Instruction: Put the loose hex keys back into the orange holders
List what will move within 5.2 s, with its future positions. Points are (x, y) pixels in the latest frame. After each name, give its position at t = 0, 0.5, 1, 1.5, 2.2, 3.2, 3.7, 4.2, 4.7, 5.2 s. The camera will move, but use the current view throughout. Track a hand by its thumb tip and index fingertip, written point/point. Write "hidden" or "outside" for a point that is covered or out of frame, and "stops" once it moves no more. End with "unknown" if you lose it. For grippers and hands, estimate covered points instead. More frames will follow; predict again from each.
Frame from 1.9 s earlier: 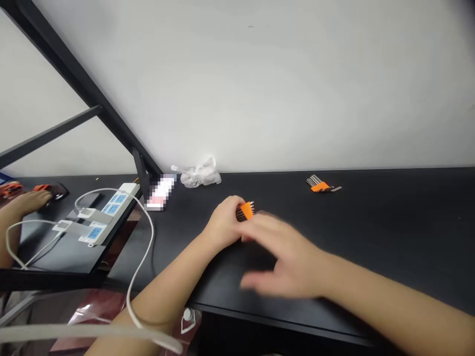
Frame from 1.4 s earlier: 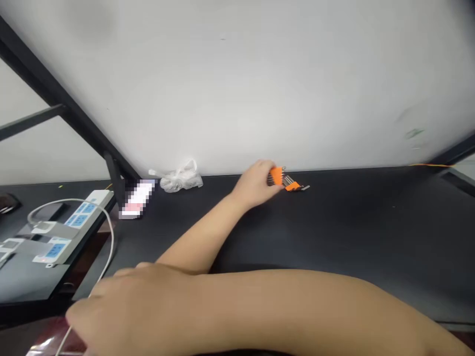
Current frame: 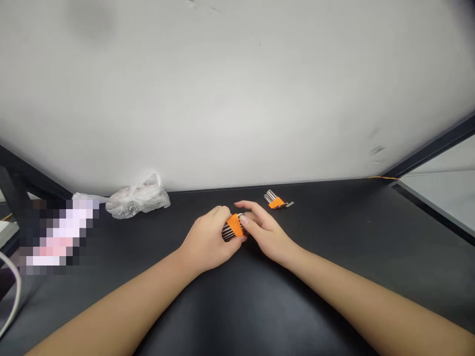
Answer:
orange hex key holder: (235, 225) (225, 214) (225, 215) (214, 203) (215, 203) (215, 207) (224, 212) stops
bunch of silver hex keys: (228, 232) (218, 221) (235, 208) (237, 221) (244, 226) stops
large silver hex key: hidden hidden hidden hidden (229, 217) (243, 215) (239, 205) (238, 208) (234, 206) (232, 204)
left hand: (241, 235)/(230, 230) (231, 225)/(218, 220) (234, 226)/(219, 220) (225, 210)/(211, 206) (227, 209)/(213, 205) (218, 218)/(217, 202) (228, 227)/(224, 212) (230, 229)/(226, 212) (231, 230)/(235, 206) (231, 230)/(231, 210)
right hand: (242, 219)/(237, 208) (224, 203)/(221, 206) (236, 190)/(238, 199) (231, 204)/(238, 210) (250, 206)/(236, 201) (261, 216)/(259, 219) (259, 211)/(248, 210) (260, 216)/(244, 215) (254, 217)/(248, 216) (263, 216)/(260, 216)

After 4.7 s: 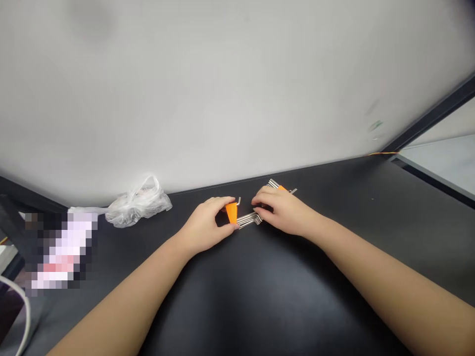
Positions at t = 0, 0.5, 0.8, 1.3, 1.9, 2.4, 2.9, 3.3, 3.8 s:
silver hex key: hidden (253, 206) (245, 204) (246, 207) (245, 211) (239, 205) (235, 202) (237, 203) hidden
silver hex key: hidden hidden hidden hidden hidden (248, 217) (260, 209) (245, 207) (241, 210)
right hand: (258, 210)/(252, 210) (267, 208)/(265, 209) (262, 204)/(255, 206) (265, 208)/(253, 210) (255, 212)/(251, 215) (262, 213)/(258, 216) (274, 212)/(274, 212) (261, 208)/(254, 212) (257, 217)/(248, 219)

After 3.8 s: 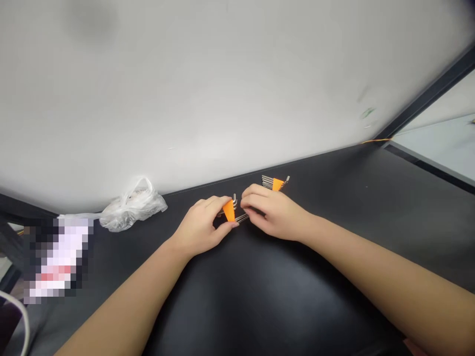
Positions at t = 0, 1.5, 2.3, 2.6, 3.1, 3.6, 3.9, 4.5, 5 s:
small silver hex key: hidden hidden (244, 218) (251, 211) (238, 213) (238, 212) (238, 213) (239, 211) (235, 214)
left hand: (237, 223)/(235, 202) (235, 222)/(232, 201) (230, 222)/(231, 203) (227, 221)/(228, 202) (230, 222)/(227, 201) (231, 222)/(228, 201) stops
right hand: (251, 212)/(243, 215) (259, 212)/(249, 215) (257, 213)/(253, 216) (265, 211)/(263, 213) (252, 214)/(253, 219) (252, 212)/(252, 217) (252, 214)/(250, 220) (253, 212)/(251, 218) (247, 221)/(240, 222)

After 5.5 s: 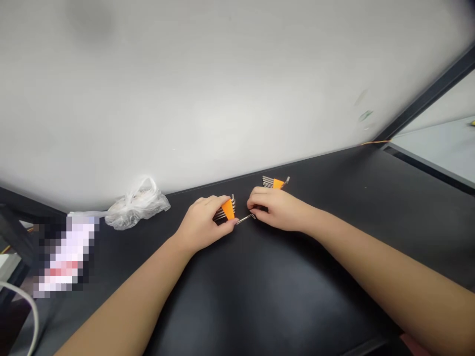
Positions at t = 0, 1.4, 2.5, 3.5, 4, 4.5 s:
thin silver hex key: (244, 218) (240, 213) (235, 213) hidden hidden hidden
right hand: (256, 212)/(253, 215) (255, 215)/(255, 220) (245, 214)/(237, 219) (258, 226)/(260, 228) (254, 222)/(256, 225) (257, 221)/(258, 225)

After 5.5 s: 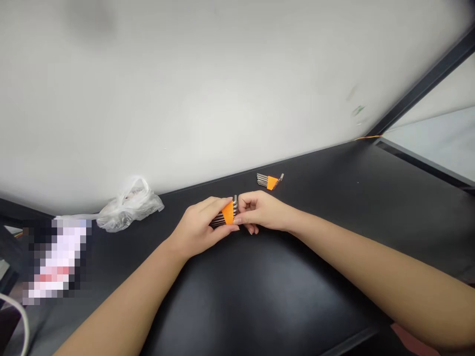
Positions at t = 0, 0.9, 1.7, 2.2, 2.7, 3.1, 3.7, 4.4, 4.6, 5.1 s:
orange hex key holder: (228, 212) (215, 192) stops
orange hex key holder: (272, 182) (251, 197) (249, 214) (240, 209) (235, 208) (241, 206) (242, 211) (244, 215) (238, 211) (224, 202)
bunch of silver hex keys: (262, 179) (242, 198) (241, 217) (227, 209) (243, 210) (247, 208) (250, 210) (250, 216) (251, 211) (250, 204)
left hand: (235, 229)/(236, 201) (222, 210)/(227, 196) (243, 228)/(247, 213) (239, 210)/(238, 213) (235, 205)/(235, 209) (245, 213)/(235, 195) (251, 227)/(240, 203) (248, 228)/(244, 208) (241, 224)/(240, 204) (228, 213)/(224, 197)
right hand: (232, 221)/(245, 218) (252, 199)/(252, 197) (248, 208)/(248, 214) (238, 190)/(240, 213) (244, 197)/(242, 205) (240, 186)/(242, 204) (241, 194)/(248, 205) (235, 202)/(248, 219) (245, 196)/(255, 213) (247, 197)/(264, 205)

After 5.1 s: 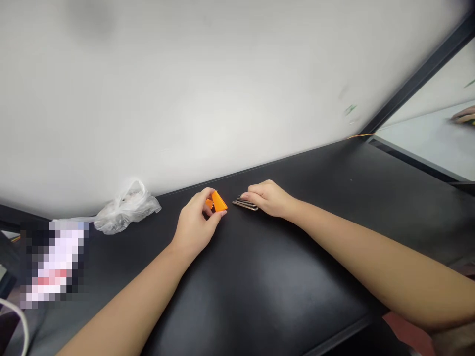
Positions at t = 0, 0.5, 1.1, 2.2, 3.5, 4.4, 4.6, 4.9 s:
right hand: (242, 196)/(259, 204) (247, 195)/(264, 202) (258, 187)/(265, 193) (270, 185)/(267, 186) (257, 197)/(258, 199) (260, 210)/(254, 211) (261, 212)/(259, 212) (261, 219)/(262, 222)

